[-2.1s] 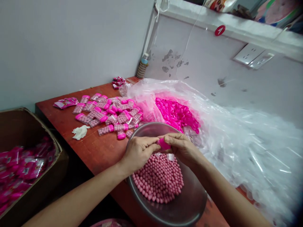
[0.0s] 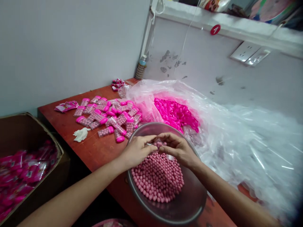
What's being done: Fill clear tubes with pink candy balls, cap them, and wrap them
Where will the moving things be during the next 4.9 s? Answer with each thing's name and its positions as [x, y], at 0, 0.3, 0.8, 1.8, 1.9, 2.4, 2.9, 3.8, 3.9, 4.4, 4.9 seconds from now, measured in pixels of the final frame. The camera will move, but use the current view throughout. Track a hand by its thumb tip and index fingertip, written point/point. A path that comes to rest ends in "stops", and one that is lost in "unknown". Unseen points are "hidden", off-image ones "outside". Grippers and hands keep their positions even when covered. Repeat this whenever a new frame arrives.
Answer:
clear plastic tube: [159, 144] [167, 145] [162, 144] [159, 143] [158, 143] [159, 142] [160, 147] [158, 142] [158, 141] [154, 143] hidden
pink tube cap: hidden hidden hidden hidden hidden [186, 124] [164, 142] [161, 136] [160, 135] [156, 135] hidden
left hand: [158, 147]/[162, 135] [166, 145]/[168, 139] [165, 145]/[165, 143] [162, 143]/[163, 143] [162, 142]/[162, 143] [161, 141]/[163, 138] [161, 149]/[168, 145] [157, 142]/[161, 140] [158, 141]/[160, 139] [157, 141]/[156, 138] [150, 115]/[146, 105]
right hand: [161, 148]/[158, 137] [172, 149]/[167, 140] [183, 141]/[180, 144] [177, 116]/[179, 116] [176, 115]/[179, 115] [187, 120]/[184, 117] [169, 151]/[164, 143] [161, 152]/[163, 131] [158, 153]/[162, 130] [152, 150]/[158, 128] [170, 152]/[174, 151]

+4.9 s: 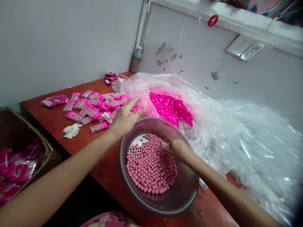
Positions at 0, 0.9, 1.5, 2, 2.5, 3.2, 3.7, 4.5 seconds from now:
clear plastic tube: [165, 146] [156, 144] [147, 141] [158, 141] [156, 142] [152, 138] [151, 136] [149, 141]
pink tube cap: hidden hidden hidden hidden hidden [177, 118] [155, 128] [155, 137]
left hand: [145, 110]/[141, 99] [137, 130]/[142, 125] [142, 135]/[146, 126] [158, 145]/[162, 139] [158, 143]/[157, 142] [155, 140]/[155, 136] [156, 134]/[154, 133] [154, 145]/[160, 139]
right hand: [165, 146]/[169, 146] [136, 146]/[133, 146] [149, 148]/[146, 136] [162, 147]/[159, 139] [180, 117]/[178, 118] [176, 118]/[175, 119] [162, 137]/[158, 135] [160, 146]/[156, 143]

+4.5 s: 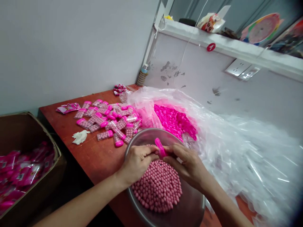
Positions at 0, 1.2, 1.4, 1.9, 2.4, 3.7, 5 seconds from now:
clear plastic tube: hidden hidden hidden hidden [275, 225] [160, 157] [161, 158]
clear plastic tube: hidden hidden hidden hidden hidden [151, 137] [164, 154]
pink tube cap: [160, 148] [158, 143] [157, 139] hidden hidden hidden hidden
left hand: [159, 156]/[165, 150] [155, 148]/[158, 146] [155, 145]/[157, 143] unknown
right hand: [165, 157]/[161, 153] [153, 155]/[159, 137] [149, 154]/[157, 133] [242, 193]/[240, 189] [270, 210]/[273, 206] [161, 157]/[161, 157] [164, 164]/[161, 152]

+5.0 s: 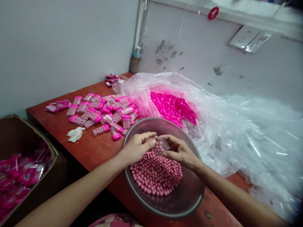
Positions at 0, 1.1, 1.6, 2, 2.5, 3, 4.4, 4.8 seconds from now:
clear plastic tube: [159, 148] hidden [142, 157] [158, 140] [159, 144] [155, 141] [154, 139] [159, 144]
pink tube cap: hidden hidden hidden hidden hidden hidden [167, 140] [170, 150]
left hand: [156, 140]/[157, 131] [146, 131]/[149, 129] [145, 131]/[147, 128] [157, 143]/[162, 135] [160, 147]/[165, 141] [158, 139]/[158, 135] [156, 138]/[159, 135] [158, 144]/[163, 140]
right hand: [162, 154]/[158, 142] [142, 149]/[142, 151] [141, 162]/[138, 158] [160, 148]/[156, 138] [165, 149]/[162, 146] [183, 123]/[180, 123] [166, 134]/[162, 136] [166, 148]/[170, 146]

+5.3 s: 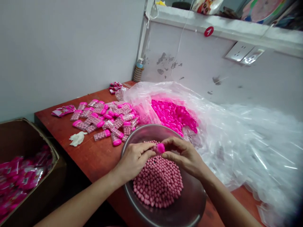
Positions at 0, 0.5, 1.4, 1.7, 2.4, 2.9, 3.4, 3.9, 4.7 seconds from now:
clear plastic tube: [155, 149] [153, 154] [153, 153] [151, 154] [140, 121] hidden hidden hidden hidden
clear plastic tube: [163, 149] [163, 149] [163, 149] [163, 149] [163, 149] [156, 139] [152, 142] [151, 145] [150, 149]
pink tube cap: [160, 148] [158, 155] [162, 152] [158, 154] [143, 114] hidden hidden hidden hidden
left hand: [155, 150]/[163, 145] [154, 155]/[159, 156] [156, 154]/[163, 148] [154, 153]/[162, 149] [140, 117]/[142, 114] [149, 137]/[148, 123] [149, 144]/[148, 146] [133, 146]/[140, 142] [143, 149]/[147, 138]
right hand: [162, 153]/[160, 146] [163, 160]/[159, 156] [168, 147]/[163, 146] [161, 150]/[163, 154] [164, 141]/[162, 140] [157, 140]/[155, 135] [153, 150]/[150, 138] [144, 148]/[141, 147] [151, 159]/[145, 147]

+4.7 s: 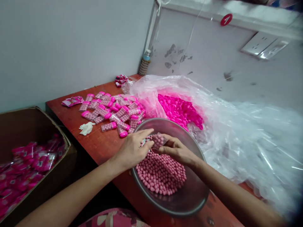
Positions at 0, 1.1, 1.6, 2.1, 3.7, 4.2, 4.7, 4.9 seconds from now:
clear plastic tube: [158, 141] [162, 137] [163, 139] [165, 141] [159, 142] hidden hidden hidden
clear plastic tube: hidden hidden hidden hidden hidden hidden [262, 206] [254, 178]
pink tube cap: hidden hidden [185, 128] [173, 134] [165, 142] hidden hidden hidden
left hand: [152, 140]/[156, 130] [163, 136]/[164, 131] [167, 138]/[167, 135] [165, 144]/[169, 140] [163, 143]/[165, 139] unknown
right hand: [160, 150]/[154, 138] [183, 117]/[183, 116] [179, 122]/[184, 121] [174, 139]/[173, 129] [166, 139]/[165, 135] [255, 178]/[249, 175] [256, 203]/[264, 210] [248, 176]/[251, 171]

